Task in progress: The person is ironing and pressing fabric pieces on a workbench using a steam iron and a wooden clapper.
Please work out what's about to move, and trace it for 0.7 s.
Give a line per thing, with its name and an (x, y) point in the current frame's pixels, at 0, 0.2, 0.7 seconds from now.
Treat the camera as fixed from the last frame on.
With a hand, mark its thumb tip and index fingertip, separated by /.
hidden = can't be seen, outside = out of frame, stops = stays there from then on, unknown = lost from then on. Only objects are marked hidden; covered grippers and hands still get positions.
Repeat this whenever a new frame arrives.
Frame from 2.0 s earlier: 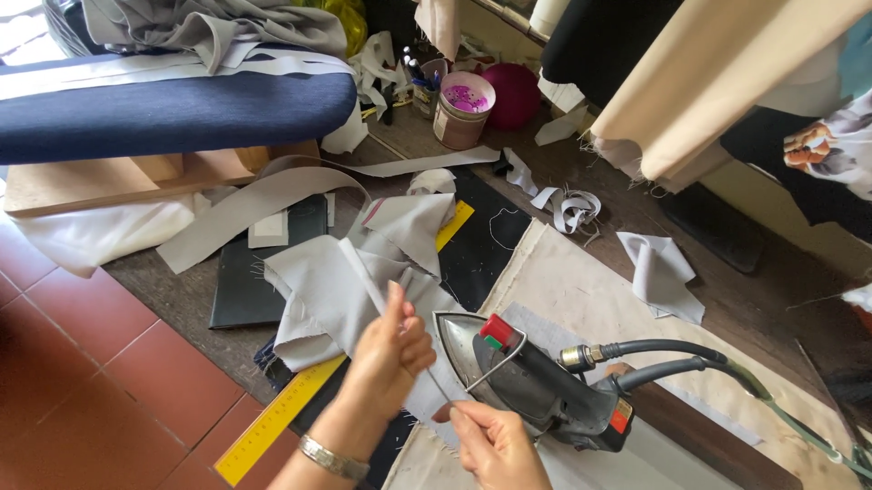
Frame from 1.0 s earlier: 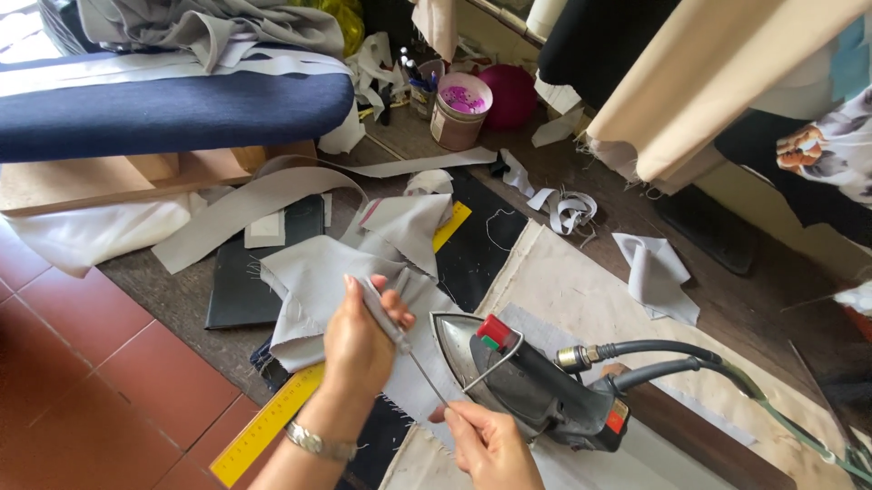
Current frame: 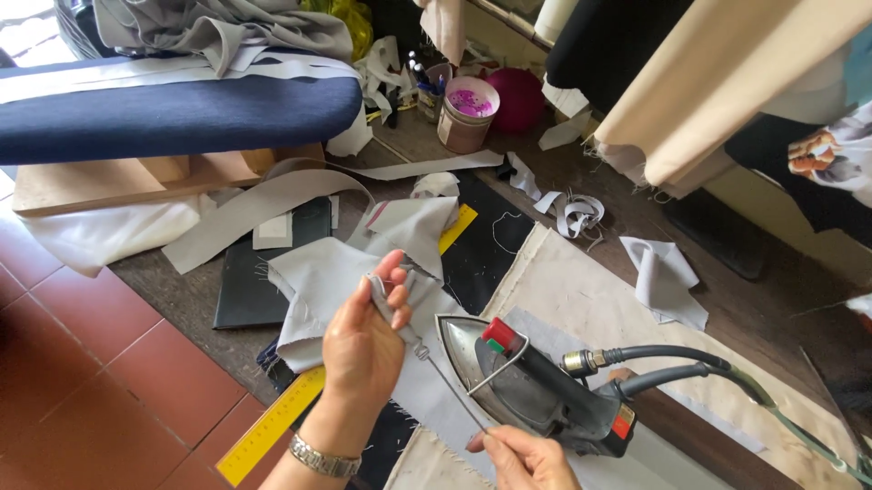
left hand: (361, 280)/(393, 258) (371, 287)/(395, 290) (372, 292)/(395, 293)
right hand: (484, 437)/(468, 452) (484, 432)/(469, 448) (468, 431)/(452, 446)

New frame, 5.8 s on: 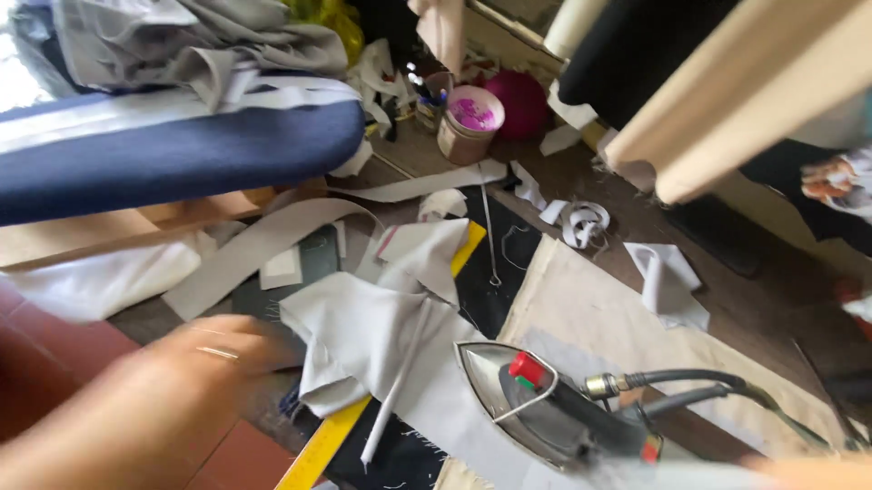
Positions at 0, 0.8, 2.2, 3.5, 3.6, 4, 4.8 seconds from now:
steam iron: (552, 412) (552, 412) (552, 412) (552, 412) (552, 412) (560, 411) outside
wooden clapper: (695, 429) (695, 429) (695, 429) (695, 429) (695, 429) (695, 429) (792, 465)
narrow gray fabric tube: hidden (713, 384) (586, 335) (526, 337) (437, 260) (403, 257) (403, 257)
left hand: (286, 468)/(303, 371) (334, 389)/(320, 391) (480, 358)/(472, 350) (452, 349)/(457, 351) (390, 303)/(407, 300) (434, 303)/(430, 284) (697, 447)/(712, 431)
right hand: (714, 489)/outside (757, 382)/(793, 397) (684, 292)/(685, 357) (618, 354)/(578, 330) (622, 401)/(613, 389) (545, 414)/(576, 405) outside

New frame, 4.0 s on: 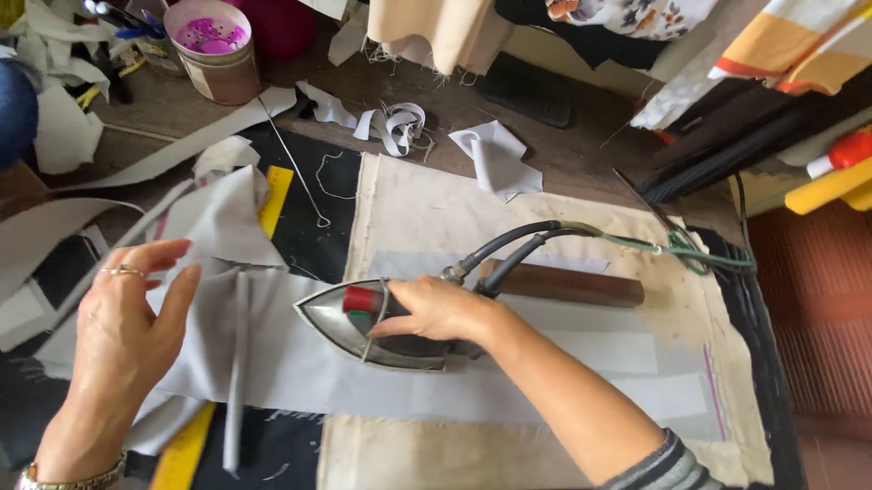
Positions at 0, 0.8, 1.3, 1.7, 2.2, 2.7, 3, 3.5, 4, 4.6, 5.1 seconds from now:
steam iron: (388, 324) (685, 371) (637, 172) (567, 117) (576, 119) stops
wooden clapper: (565, 284) (583, 281) (504, 280) (453, 285) (545, 336) (426, 303) (430, 319) (459, 307) (511, 349) (449, 306) (479, 330)
left hand: (191, 275)/(186, 255) (548, 293)/(556, 274) (446, 324)/(452, 291) (415, 333)/(417, 304) (529, 369)/(529, 333) (371, 337)/(367, 292) (363, 352)/(375, 309) (404, 338)/(406, 293) (477, 381)/(484, 338) (392, 335)/(392, 290) (410, 361)/(409, 317)
right hand: (371, 334)/(405, 311) (722, 383)/(735, 375) (634, 143)/(646, 159) (563, 79)/(577, 89) (601, 158)/(598, 149) (671, 355)/(670, 349) (682, 358)/(680, 348) stops

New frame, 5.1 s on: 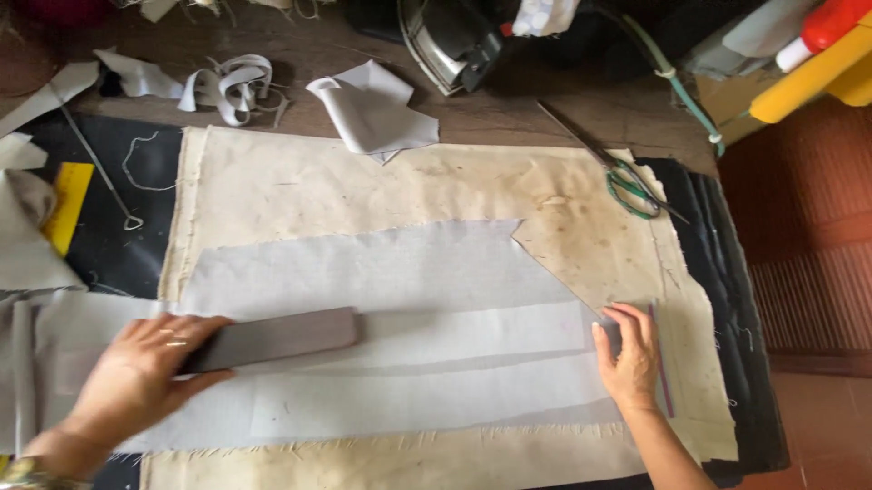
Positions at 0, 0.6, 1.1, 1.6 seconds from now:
wooden clapper: (218, 348) (497, 334) (184, 323) (235, 370)
left hand: (229, 374)/(224, 321) (490, 355)/(494, 312) (196, 350)/(188, 299) (260, 395)/(257, 346)
right hand: (598, 326)/(605, 312) (632, 331)/(618, 316) (622, 325)/(615, 316) (620, 325)/(617, 314)

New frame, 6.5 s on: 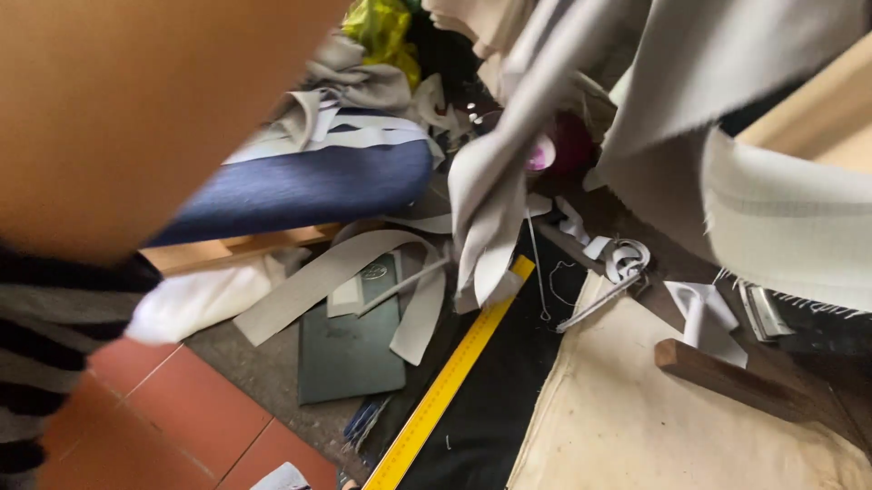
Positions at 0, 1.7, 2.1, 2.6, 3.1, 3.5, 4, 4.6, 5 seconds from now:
black notebook: (350, 343) (350, 343) (350, 343) (381, 356) (421, 379) (389, 375) (367, 378) (354, 380) (353, 370)
long curved gray fabric strip: (334, 265) (334, 265) (334, 265) (334, 265) (355, 264) (380, 262) (393, 251) stops
small white interfacing piece: (345, 295) (345, 295) (345, 295) (345, 295) (345, 295) (345, 295) (345, 295) (383, 290) (390, 256)

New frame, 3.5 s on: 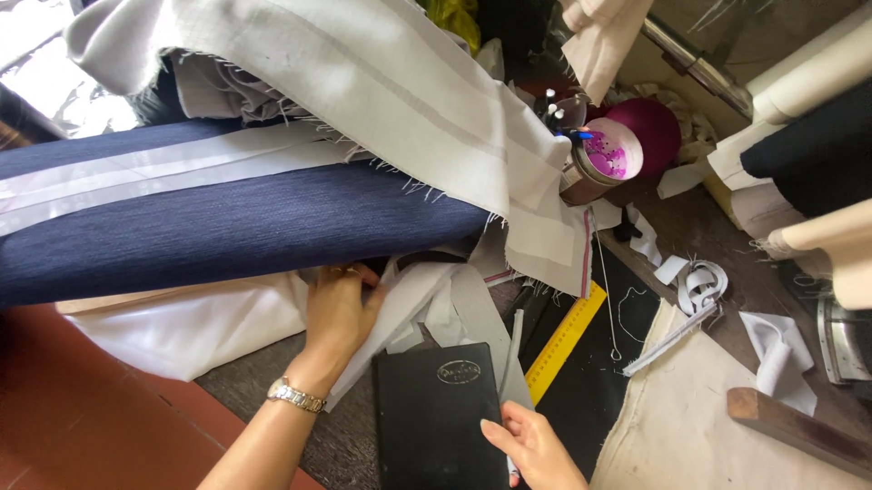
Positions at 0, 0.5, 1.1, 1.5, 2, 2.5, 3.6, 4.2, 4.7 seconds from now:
black notebook: (439, 419) (416, 429) (405, 438) (406, 430) outside hidden hidden hidden hidden
long curved gray fabric strip: (429, 282) (451, 276) (451, 276) (451, 276) (451, 276) (451, 276) hidden hidden hidden
small white interfacing piece: (433, 324) (433, 324) (440, 328) (477, 319) outside outside outside outside outside
left hand: (384, 289)/(373, 284) (350, 259)/(331, 257) (436, 297)/(410, 281) (450, 301)/(445, 304) outside outside outside outside outside
right hand: (480, 418)/(494, 434) (458, 444)/(485, 454) (435, 459)/(472, 458) (437, 430)/(465, 442) outside outside outside outside outside

